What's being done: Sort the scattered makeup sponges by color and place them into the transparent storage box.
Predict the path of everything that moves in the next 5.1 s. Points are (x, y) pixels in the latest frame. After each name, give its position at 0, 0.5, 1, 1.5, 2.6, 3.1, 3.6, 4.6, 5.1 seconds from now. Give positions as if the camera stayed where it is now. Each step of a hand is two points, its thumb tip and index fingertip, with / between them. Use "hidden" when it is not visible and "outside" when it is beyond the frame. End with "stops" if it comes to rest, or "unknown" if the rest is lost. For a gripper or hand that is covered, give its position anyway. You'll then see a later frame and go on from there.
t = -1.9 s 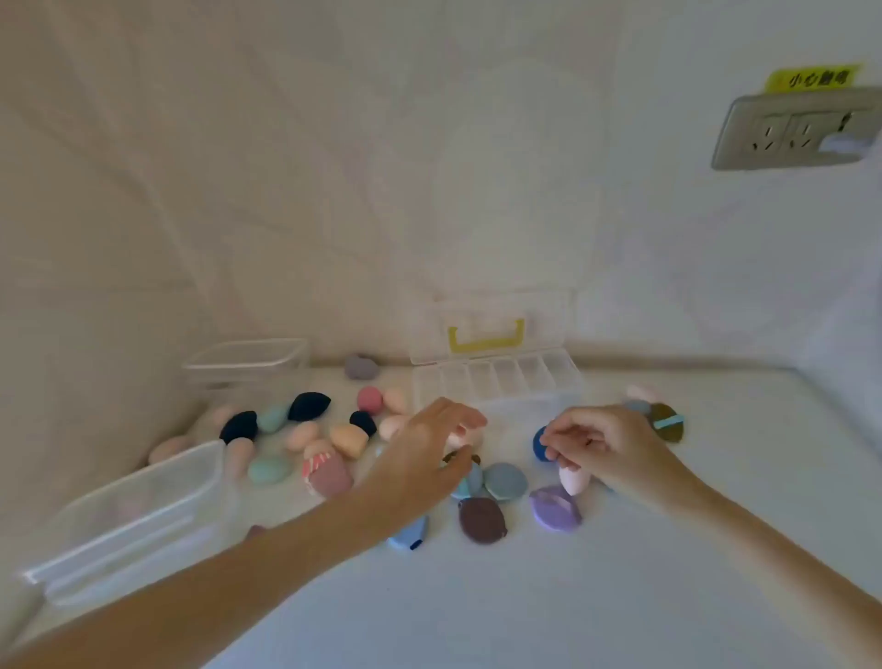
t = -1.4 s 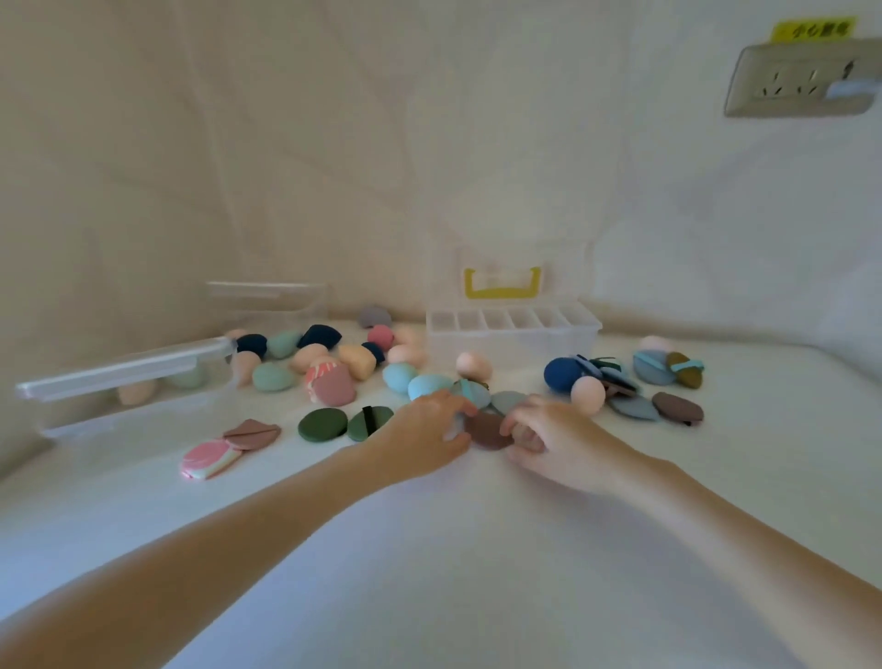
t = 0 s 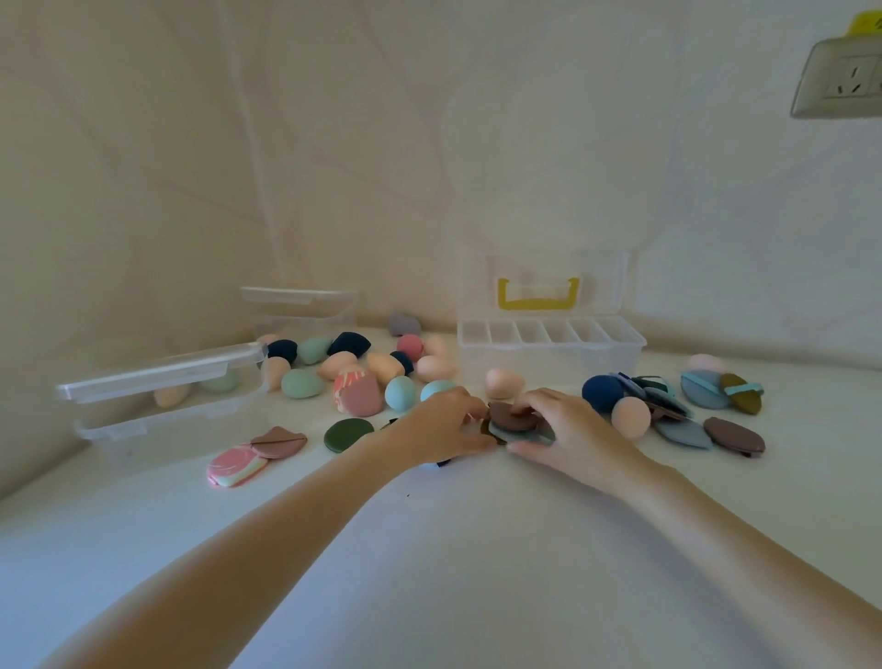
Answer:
brown puff with light blue ribbon: (513, 417) (494, 317) (483, 342) (481, 378) stops
grey-blue puff with teal ribbon: (511, 435) (511, 435) (511, 435) (511, 435) (493, 361) (487, 372) stops
grey-blue round puff: (552, 424) (552, 424) (552, 424) (552, 424) (552, 424) (552, 424) (549, 411) (492, 355) (493, 360)
left hand: (497, 438)/(491, 417) (462, 354)/(465, 336) (487, 375)/(477, 326) (487, 364)/(487, 351) (464, 366)/(481, 346) (468, 365)/(487, 341) (467, 361)/(493, 346) (471, 356)/(489, 353) (454, 364)/(475, 350)
right hand: (505, 442)/(506, 414) (512, 310)/(513, 298) (483, 349)/(477, 346) (524, 343)/(506, 353) (486, 348)/(494, 345) (512, 330)/(511, 338) (553, 432)/(542, 401) (484, 343)/(488, 328) (511, 325)/(498, 329)

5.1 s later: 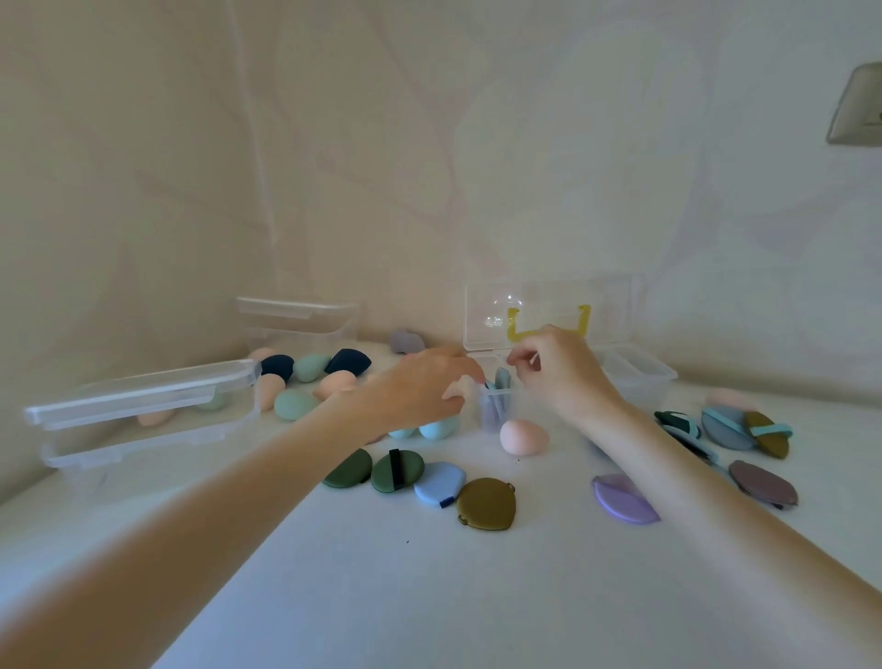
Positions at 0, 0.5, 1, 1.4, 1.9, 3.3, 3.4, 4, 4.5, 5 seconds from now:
olive-brown puff: (487, 503) (487, 507) (539, 367) (521, 380) (519, 390) stops
light blue puff with navy ribbon: (440, 484) (440, 484) (440, 484) (440, 484) (440, 484) (520, 391) (521, 394) (527, 397) stops
left hand: (461, 395)/(484, 379) (446, 511)/(449, 471) (502, 400)/(515, 351) (490, 393)/(504, 373) (476, 389)/(502, 362) (501, 394)/(518, 358) (500, 396)/(518, 358) (501, 396)/(529, 364) (510, 399)/(523, 361) (658, 418)/(677, 409)
right hand: (524, 355)/(509, 357) (476, 532)/(472, 498) (537, 360)/(547, 337) (529, 363)/(513, 362) (537, 364)/(515, 368) (524, 368)/(526, 368) (516, 369)/(521, 374) (530, 369)/(527, 362) (542, 365)/(527, 378) (737, 421)/(719, 430)

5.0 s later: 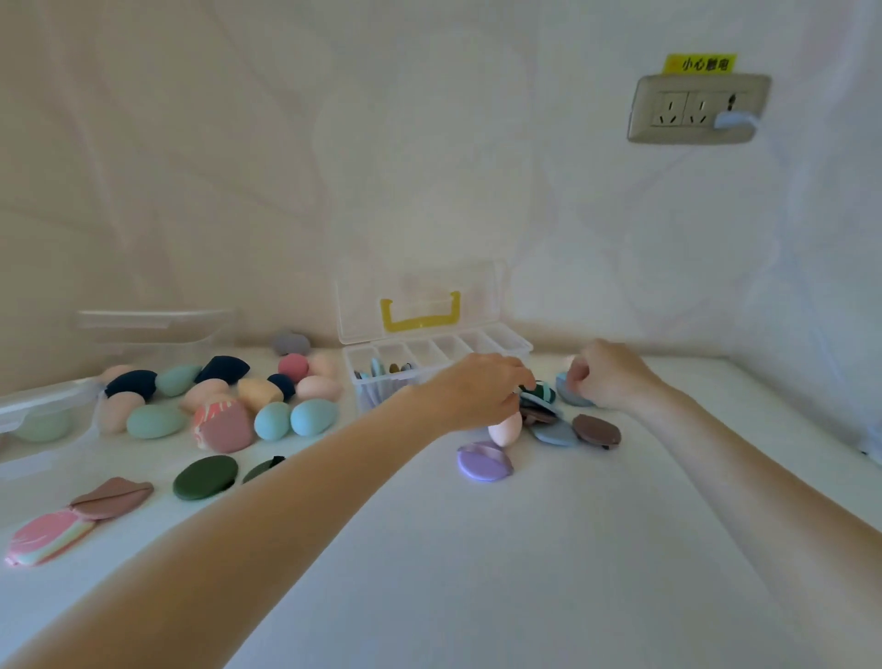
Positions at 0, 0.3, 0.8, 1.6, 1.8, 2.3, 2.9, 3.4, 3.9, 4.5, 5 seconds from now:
grey-blue teardrop puff: (554, 433) (555, 435) (503, 341) (418, 347) (407, 356) (411, 385) (415, 387) (409, 389) hidden hidden hidden
grey-blue puff with light blue ribbon: (540, 404) (540, 404) (540, 404) (540, 404) (540, 404) (540, 404) (540, 404) (540, 404) (542, 406) (544, 408) (478, 335)
left hand: (514, 386)/(533, 377) (527, 401)/(541, 392) (468, 345)/(475, 339) (397, 384)/(415, 365) (393, 391)/(419, 370) (388, 387)/(409, 362) (400, 390)/(417, 368) (390, 397)/(412, 370) (423, 340)/(433, 329) (473, 375)/(492, 363) (396, 341)/(423, 337)
right hand: (580, 381)/(569, 391) (547, 453)/(556, 430) (520, 324)/(499, 324) (431, 332)/(427, 319) (418, 338)/(410, 323) (420, 353)/(416, 365) (418, 352)/(414, 347) (411, 358)/(410, 366) (479, 313)/(458, 320) (547, 417)/(528, 397) (490, 315)/(483, 300)

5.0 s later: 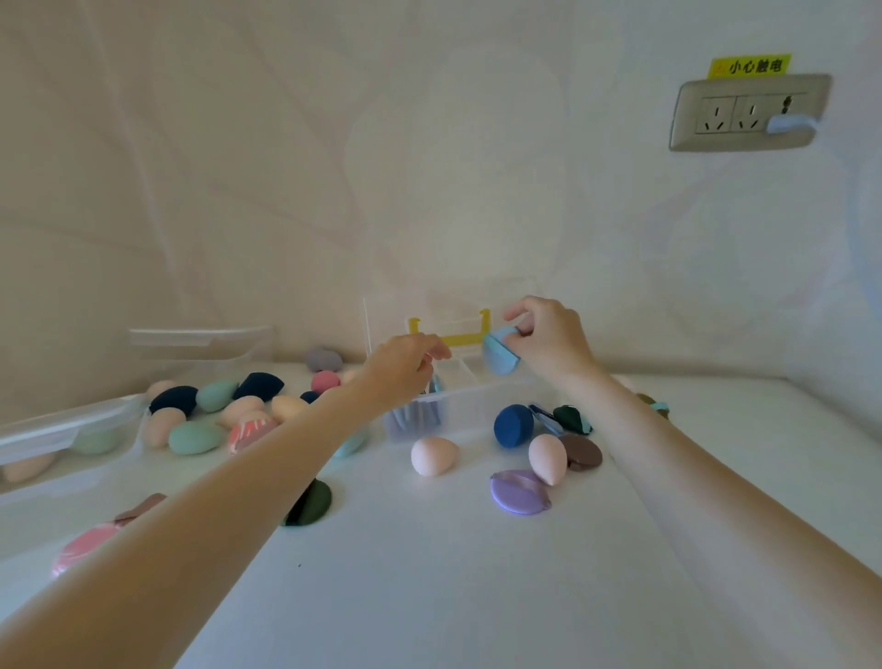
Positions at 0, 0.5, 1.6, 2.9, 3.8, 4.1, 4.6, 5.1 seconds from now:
grey-blue puff with light blue ribbon: (500, 353) (448, 368) (439, 398) hidden hidden hidden hidden hidden
grey-blue round puff with teal ribbon: (602, 405) (602, 405) (602, 405) hidden (575, 366) (475, 350) (442, 381) (445, 381)
left hand: (417, 359)/(445, 355) (413, 378)/(427, 379) (409, 366)/(430, 358) (521, 368)/(543, 361) (494, 355)/(519, 352) (424, 363)/(454, 362) (421, 378)/(442, 368) (424, 377)/(444, 371)
right hand: (513, 333)/(506, 316) (458, 350)/(455, 348) (461, 375)/(428, 378) (613, 406)/(596, 398) (596, 359)/(582, 346) (495, 333)/(493, 325) (454, 366)/(452, 366) (459, 359)/(456, 362)

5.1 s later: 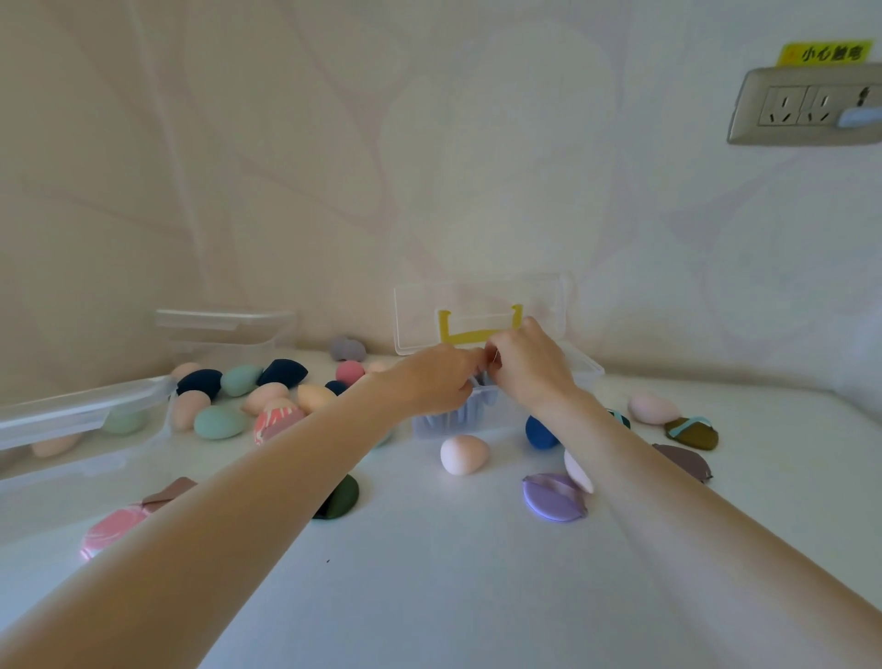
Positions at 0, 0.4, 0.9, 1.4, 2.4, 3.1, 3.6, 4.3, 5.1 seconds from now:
light blue puff with dark ribbon: (582, 422) (582, 422) (582, 422) (582, 422) (515, 356) (490, 381) (484, 395) stops
green round puff with black ribbon: (336, 497) (336, 497) (336, 497) (336, 497) (336, 497) (336, 497) (336, 497) (336, 488) (519, 359)
green round puff: (268, 480) (268, 480) (268, 480) (268, 480) hidden hidden hidden (289, 488) (401, 480)
left hand: (457, 374)/(477, 368) (455, 376)/(469, 363) (468, 374)/(488, 358) (550, 373)/(573, 368) (474, 372)/(490, 377) (469, 378)/(484, 388) (434, 370)/(452, 366) (289, 496)/(302, 466) (448, 378)/(463, 380)
right hand: (495, 357)/(490, 359) (486, 371)/(477, 379) (513, 362)/(490, 371) (615, 425)/(586, 415) (525, 346)/(531, 334) (502, 362)/(497, 365) (464, 336)/(450, 344) (312, 495)/(319, 457) (533, 355)/(534, 338)

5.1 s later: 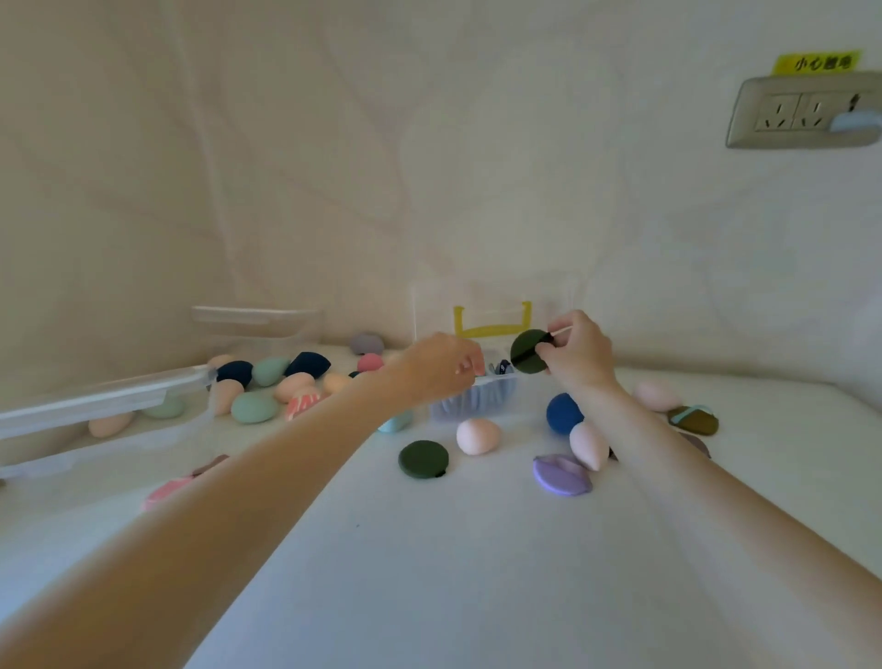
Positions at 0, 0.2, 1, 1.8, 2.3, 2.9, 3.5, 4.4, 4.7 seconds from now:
green round puff with black ribbon: (532, 350) (543, 342) (518, 381) (517, 389) (517, 389) hidden hidden hidden hidden
green round puff: (423, 459) (423, 459) (423, 459) (427, 450) (536, 330) (526, 366) (526, 369) (526, 374) hidden
dark green puff with teal ribbon: (614, 408) (614, 408) (614, 408) (614, 408) (614, 408) (614, 408) (614, 408) (575, 344) (542, 346)
left hand: (468, 365)/(481, 369) (491, 366)/(516, 346) (485, 382)/(507, 356) (423, 392)/(445, 355) (486, 371)/(506, 336) (497, 389)/(522, 359) (539, 374)/(563, 352) (509, 359)/(527, 357) (508, 360)/(528, 359)
right hand: (545, 345)/(546, 330) (556, 336)/(561, 323) (527, 346)/(518, 350) (431, 443)/(413, 420) (548, 318)/(551, 311) (538, 351)/(532, 363) (624, 360)/(609, 370) (577, 337)/(582, 322) (550, 338)/(547, 325)

